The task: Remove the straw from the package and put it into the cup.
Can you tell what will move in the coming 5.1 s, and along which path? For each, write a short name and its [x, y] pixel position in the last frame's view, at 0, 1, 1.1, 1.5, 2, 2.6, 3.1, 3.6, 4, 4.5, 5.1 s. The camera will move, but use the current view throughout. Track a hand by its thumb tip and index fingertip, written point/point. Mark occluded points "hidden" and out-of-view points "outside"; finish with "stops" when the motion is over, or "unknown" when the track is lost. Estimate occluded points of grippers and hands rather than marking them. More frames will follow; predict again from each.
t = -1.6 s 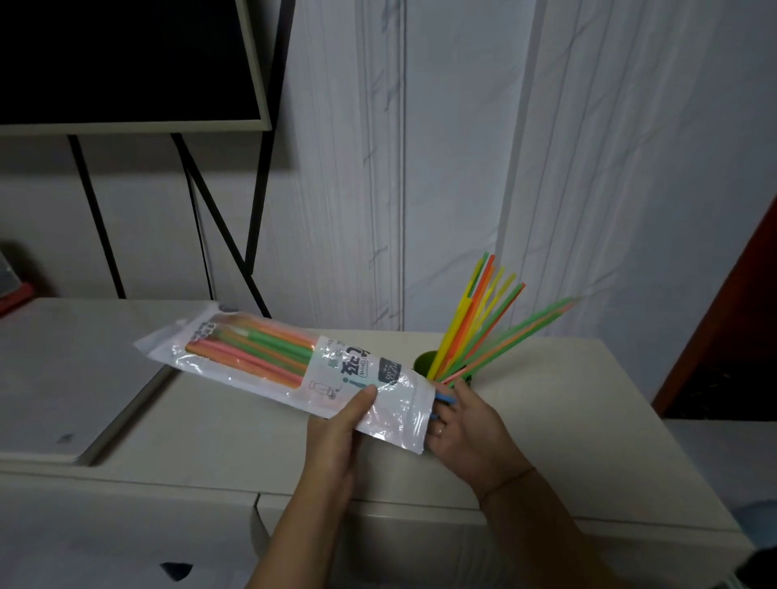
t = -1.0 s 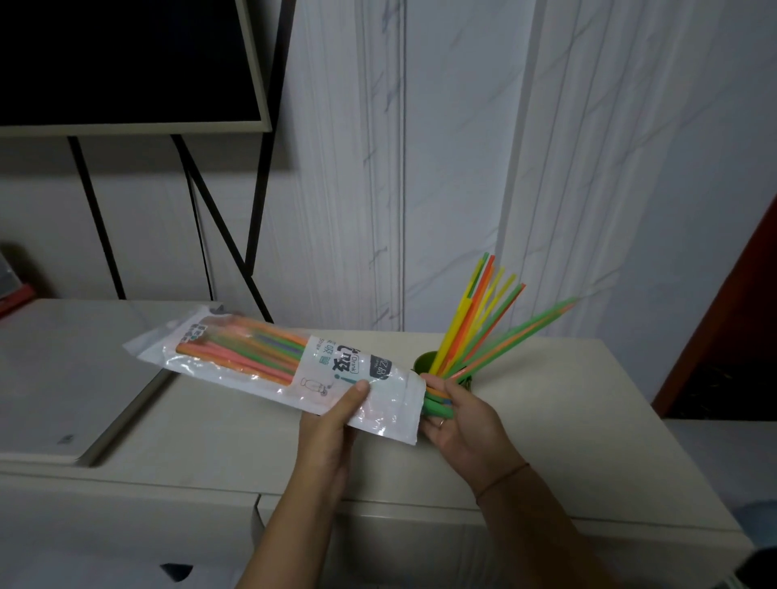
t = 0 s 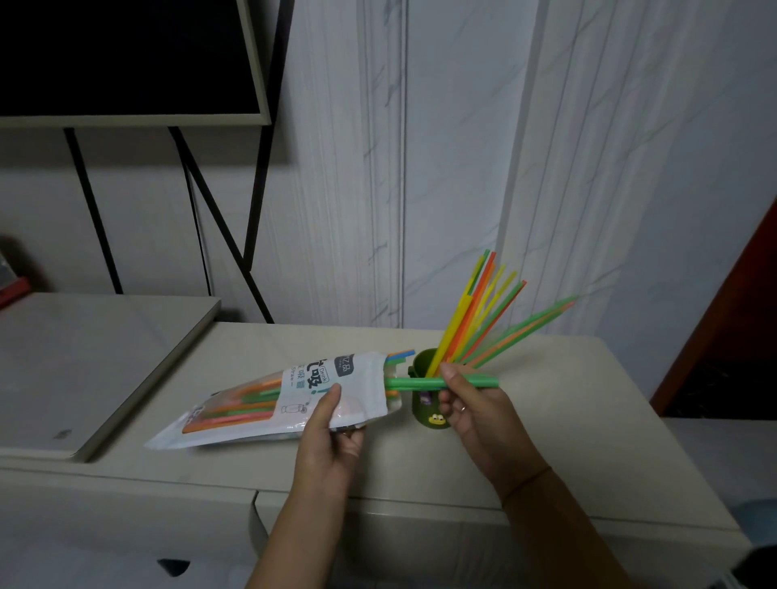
white plastic straw package: [277, 402] [273, 403] [259, 405] [260, 406] [262, 404] [270, 401] [273, 401] [281, 400] [283, 389] [294, 362] [283, 368]
bunch of green and blue straws: [437, 383] [467, 372] [479, 369] [518, 355] [557, 342] [512, 331] [497, 338] [491, 338] [504, 338] stops
left hand: [344, 387]/[328, 372] [340, 387]/[325, 375] [328, 386]/[313, 374] [325, 387]/[309, 378] [328, 386]/[311, 376] [334, 386]/[317, 375] [338, 387]/[321, 378] [346, 388]/[331, 378] [357, 389]/[342, 371] [385, 396]/[366, 364] [372, 391]/[353, 362]
right hand: [442, 369]/[435, 367] [436, 364]/[430, 365] [459, 359]/[452, 362] [510, 344]/[505, 346] [542, 329]/[539, 331] [483, 336]/[482, 340] [480, 338]/[485, 340] [467, 351]/[468, 360] [458, 388]/[452, 397] [425, 376]/[394, 374] [425, 377]/[414, 371]

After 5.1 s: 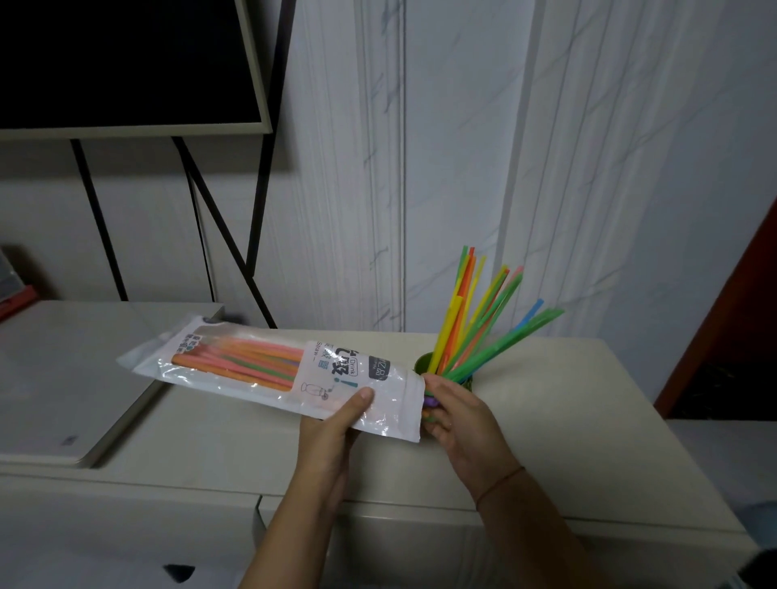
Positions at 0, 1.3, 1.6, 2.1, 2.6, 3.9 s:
white plastic straw package: [285, 373] [266, 415] [279, 410] [272, 404] [259, 411] [280, 404]
bunch of purple, orange, blue and green straws: [431, 400] [450, 373] [459, 376] [474, 371] [506, 358] [484, 341]
bunch of orange and green straws: hidden hidden hidden hidden [386, 394] [403, 397]
left hand: [373, 395]/[355, 366] [331, 393]/[318, 380] [348, 398]/[332, 385] [345, 393]/[326, 380] [331, 395]/[314, 384] [348, 394]/[331, 380]
right hand: [426, 380]/[416, 375] [472, 355]/[468, 362] [451, 360]/[447, 363] [456, 358]/[448, 361] [480, 349]/[473, 353] [474, 347]/[471, 355]

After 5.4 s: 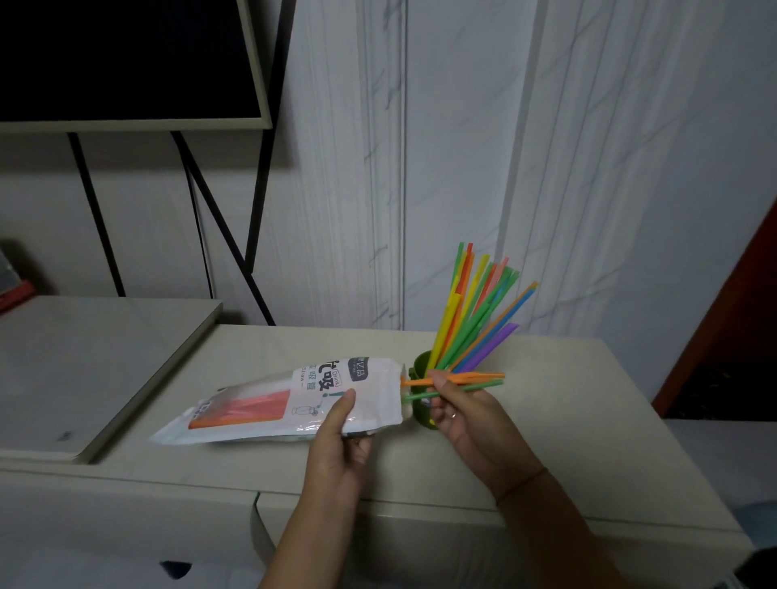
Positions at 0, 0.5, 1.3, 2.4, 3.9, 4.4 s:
white plastic straw package: [287, 401] [268, 406] [266, 406] [282, 406] [285, 389] [276, 401]
bunch of orange and green straws: [447, 384] [460, 381] [505, 354] [494, 338] [501, 335] [501, 335]
left hand: [359, 393]/[341, 378] [341, 393]/[323, 382] [339, 391]/[324, 382] [350, 396]/[335, 384] [365, 400]/[352, 378] [343, 395]/[332, 376]
right hand: [431, 375]/[426, 371] [457, 370]/[446, 371] [502, 344]/[495, 348] [459, 360]/[463, 366] [429, 387]/[418, 382] [458, 390]/[448, 388]

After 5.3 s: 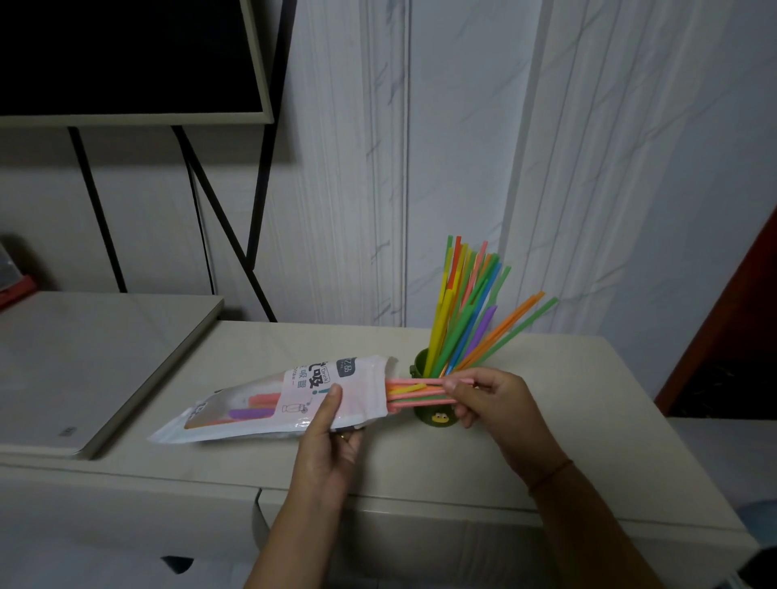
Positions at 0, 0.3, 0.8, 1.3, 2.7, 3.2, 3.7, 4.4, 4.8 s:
white plastic straw package: [277, 400] [292, 395] [275, 403] [289, 400] [274, 406] [286, 402] [289, 401] [293, 394] [273, 396]
bunch of pink and orange straws: [425, 386] [421, 391] [434, 382] [463, 381] [548, 350] [508, 332] [499, 339] [492, 343] [492, 343]
bunch of yellow, green and pink straws: hidden hidden [410, 407] [424, 411] [417, 414] [427, 414] [429, 415] [433, 414] [427, 404]
left hand: [345, 388]/[330, 374] [357, 389]/[341, 372] [346, 393]/[331, 382] [355, 394]/[341, 382] [346, 398]/[333, 386] [359, 395]/[346, 386] [360, 395]/[346, 385] [369, 394]/[356, 382] [350, 391]/[334, 376]
right hand: [447, 381]/[440, 381] [435, 389]/[430, 389] [478, 369]/[472, 375] [454, 369]/[448, 372] [515, 345]/[506, 346] [469, 350]/[466, 361] [488, 333]/[487, 344] [440, 393]/[428, 403] [454, 396]/[450, 397]

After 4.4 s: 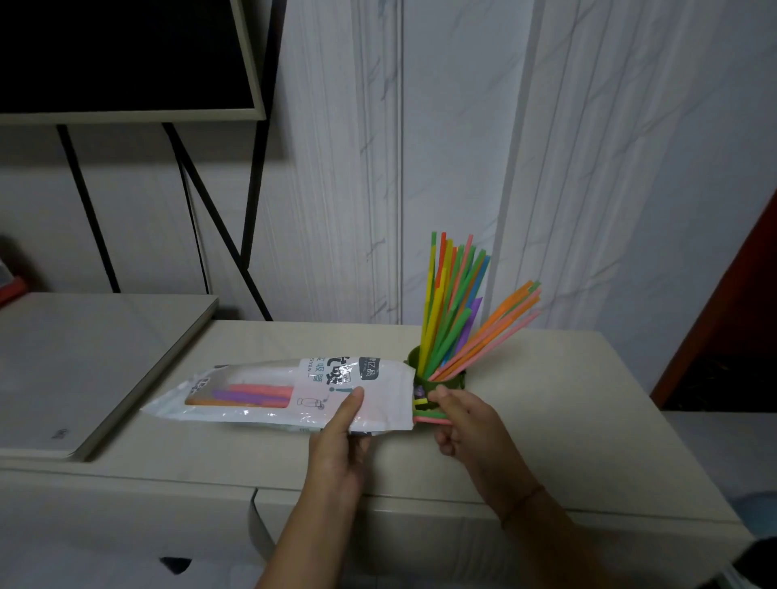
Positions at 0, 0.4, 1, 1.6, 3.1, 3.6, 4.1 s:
white plastic straw package: [288, 393] [268, 396] [270, 400] [256, 407] [267, 404] [270, 404] [276, 401]
bunch of yellow, green and pink straws: [429, 412] [422, 402] [459, 394] [472, 383] [503, 333] [497, 334] [496, 332]
bunch of thick purple and pink straws: hidden hidden [407, 410] [401, 404] [412, 405] [414, 408] [425, 415]
left hand: [364, 392]/[351, 380] [345, 389]/[330, 374] [346, 392]/[331, 380] [331, 396]/[319, 384] [344, 396]/[333, 386] [344, 396]/[332, 387] [354, 398]/[341, 386]
right hand: [435, 390]/[423, 401] [450, 393]/[446, 394] [447, 380]/[439, 379] [486, 367]/[475, 370] [478, 336]/[472, 348] [482, 333]/[483, 348] [474, 360]/[472, 379]

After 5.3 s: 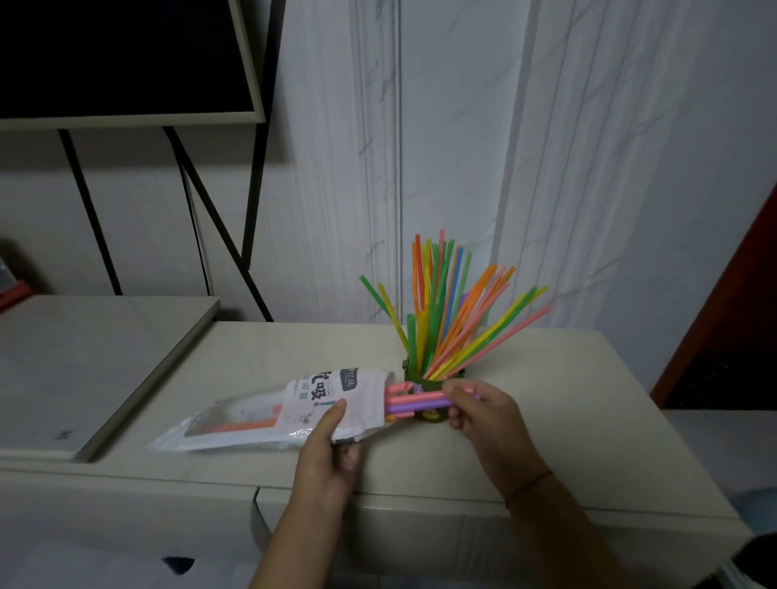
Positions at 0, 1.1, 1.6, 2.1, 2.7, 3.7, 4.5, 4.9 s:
bunch of thick purple and pink straws: [431, 400] [466, 384] [525, 340] [548, 330] [504, 338] [473, 348] [464, 357] [464, 357]
small bunch of thick pink and orange straws: hidden hidden [383, 397] [383, 394] [391, 391] [399, 398] [408, 412] [407, 414]
right hand: [448, 389]/[440, 388] [448, 376]/[440, 378] [509, 329]/[506, 332] [529, 319]/[525, 322] [483, 336]/[483, 340] [458, 353]/[458, 352] [398, 417]/[391, 415] [420, 412]/[417, 412]

